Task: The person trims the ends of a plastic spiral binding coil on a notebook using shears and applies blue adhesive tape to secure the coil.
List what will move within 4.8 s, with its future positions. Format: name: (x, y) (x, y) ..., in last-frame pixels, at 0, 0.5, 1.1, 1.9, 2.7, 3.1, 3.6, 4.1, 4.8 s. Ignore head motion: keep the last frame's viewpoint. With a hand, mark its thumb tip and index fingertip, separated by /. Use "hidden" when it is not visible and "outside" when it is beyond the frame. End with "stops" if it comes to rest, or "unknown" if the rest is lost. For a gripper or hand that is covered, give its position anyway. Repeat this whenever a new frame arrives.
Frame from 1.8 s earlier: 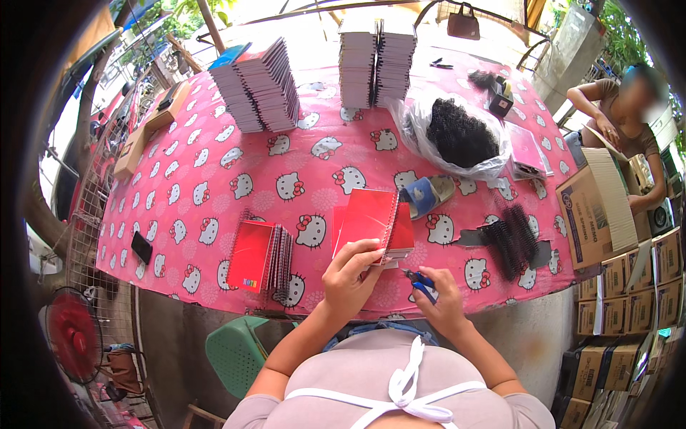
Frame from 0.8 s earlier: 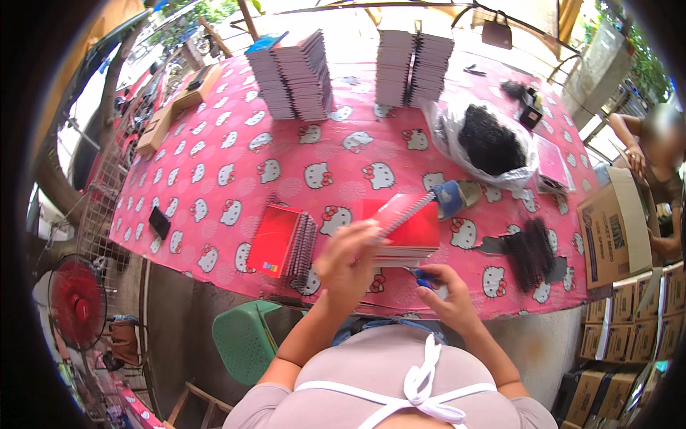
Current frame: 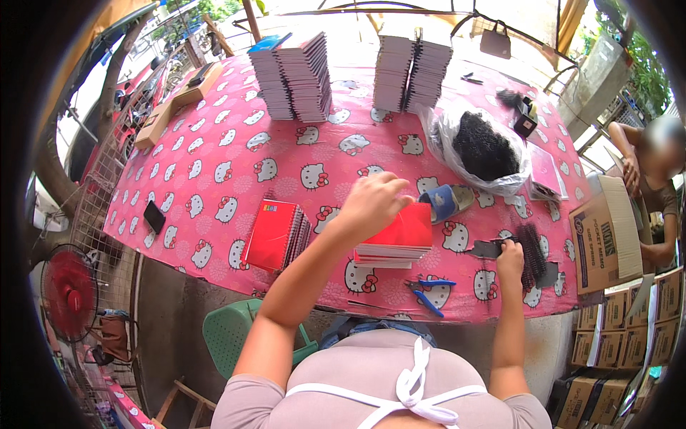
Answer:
blue slide sandal: (447, 201) (447, 201) (447, 201) (446, 195) (469, 179) (440, 178) (458, 214) stops
red notebook: (399, 225) (405, 223) (410, 219) (404, 215) (408, 224) (403, 224) (391, 216) (399, 220) (267, 228)
black spiral coil: hidden (445, 216) (447, 218) (428, 221) (413, 212) (407, 212) (412, 219) (416, 225) hidden
left hand: (406, 202)/(398, 182) (416, 210)/(417, 204) (422, 214)/(421, 203) (415, 224)/(410, 209) (397, 215)/(390, 195) (374, 215)/(369, 190) (403, 249)/(404, 241) (399, 246)/(399, 241) (326, 198)/(314, 178)
right hand: (504, 246)/(507, 245) (455, 230)/(455, 211) (449, 225)/(449, 215) (456, 211)/(459, 188) (451, 195)/(451, 177) (459, 192)/(457, 175) (423, 299)/(432, 279) (426, 278)/(411, 276) (475, 262)/(483, 256)

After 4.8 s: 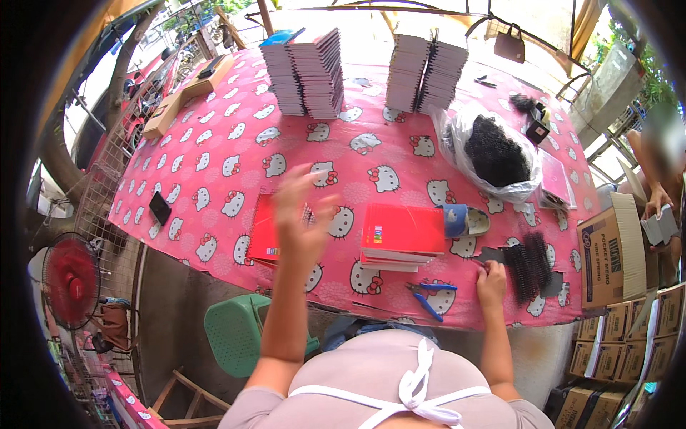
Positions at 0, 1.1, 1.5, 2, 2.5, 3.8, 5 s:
blue-handled cutting pliers: (428, 297) (428, 297) (428, 297) (428, 297) (428, 297) (428, 297) (431, 280)
blue slide sandal: (464, 221) (464, 221) (464, 221) (464, 221) (464, 221) (438, 181) (467, 233)
red notebook: (404, 228) (418, 219) (416, 219) (410, 221) (404, 222) (414, 228) (398, 228)
black spiral coil: hidden (463, 216) (448, 214) (435, 215) (429, 219) (423, 212) (419, 232)
left hand: (328, 201)/(316, 180) (434, 212)/(426, 206) (429, 215)/(425, 205) (425, 217)/(425, 208) (421, 222)/(418, 211) (389, 210)/(386, 189) (405, 259)/(409, 250)
right hand: (478, 267)/(487, 260) (458, 221)/(458, 209) (452, 221)/(454, 209) (437, 218)/(445, 210) (459, 212)/(459, 207) (450, 199)/(450, 180) (427, 298)/(434, 275)

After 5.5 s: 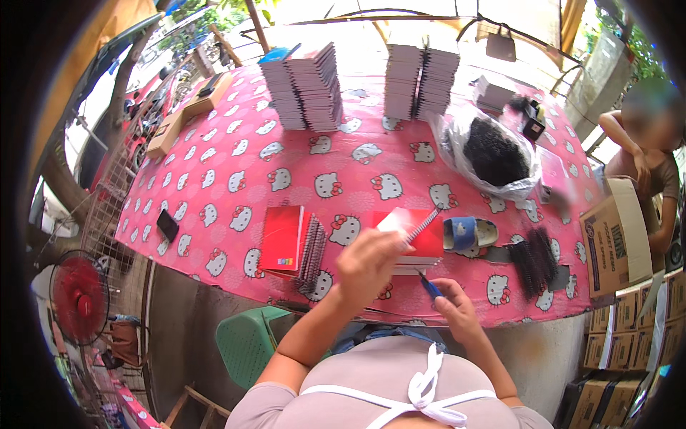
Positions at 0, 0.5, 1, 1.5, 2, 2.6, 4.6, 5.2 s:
blue-handled cutting pliers: (430, 287) (444, 301) stops
red notebook: (405, 227) (296, 243) (291, 242) (292, 243) (285, 242) stops
red notebook: (424, 240) (424, 240) (424, 240) (424, 240) (413, 241) (426, 236) (414, 236) (409, 243)
black spiral coil: (421, 226) (355, 245) (308, 257) (310, 253) (305, 247) stops
black spiral coil: hidden hidden hidden hidden hidden hidden (445, 233) (454, 244)
left hand: (391, 246)/(395, 236) (293, 224)/(295, 199) (259, 262)/(265, 247) (257, 269)/(261, 256) (248, 266)/(231, 248) (387, 239)/(361, 201) (430, 240)/(429, 228) (429, 245)/(427, 233)
right hand: (435, 301)/(434, 287) (350, 281)/(351, 255) (303, 220)/(308, 206) (319, 199)/(312, 209) (440, 223)/(460, 212) (450, 228)/(458, 224) (446, 235)/(452, 229) (472, 221)/(471, 209)

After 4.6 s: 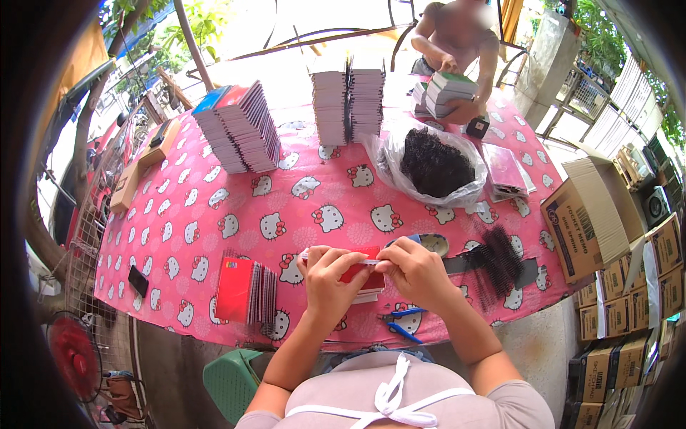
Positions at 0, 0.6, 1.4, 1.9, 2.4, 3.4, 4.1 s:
blue-handled cutting pliers: (401, 322) (401, 322) (401, 322) (401, 322) (401, 322) (385, 321) (398, 317)
blue slide sandal: (422, 247) (422, 247) (410, 221) (365, 231) (410, 247) (414, 242) (414, 242)
red notebook: (354, 266) (350, 274) (363, 267) (352, 275) (349, 253) (344, 267) (232, 284)
black spiral coil: (377, 262) (391, 270) (370, 259) (357, 259) (356, 246) (364, 263) hidden
left hand: (366, 269)/(362, 259) (366, 274)/(361, 264) (369, 268)/(357, 243) (322, 261)/(315, 242) (336, 266)/(328, 261) (343, 290)/(338, 285) (244, 267)/(228, 256)
right hand: (379, 264)/(383, 256) (412, 241)/(410, 228) (409, 230)/(403, 211) (381, 236)/(370, 210) (422, 262)/(426, 236) (383, 308)/(369, 309) (474, 262)/(484, 256)

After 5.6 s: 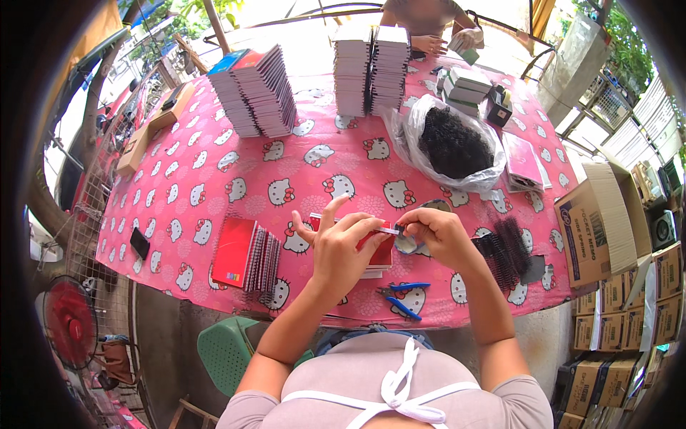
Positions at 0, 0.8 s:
left hand: (382, 233)/(380, 220) (369, 239)/(366, 227)
right hand: (408, 233)/(404, 222) (387, 240)/(393, 227)

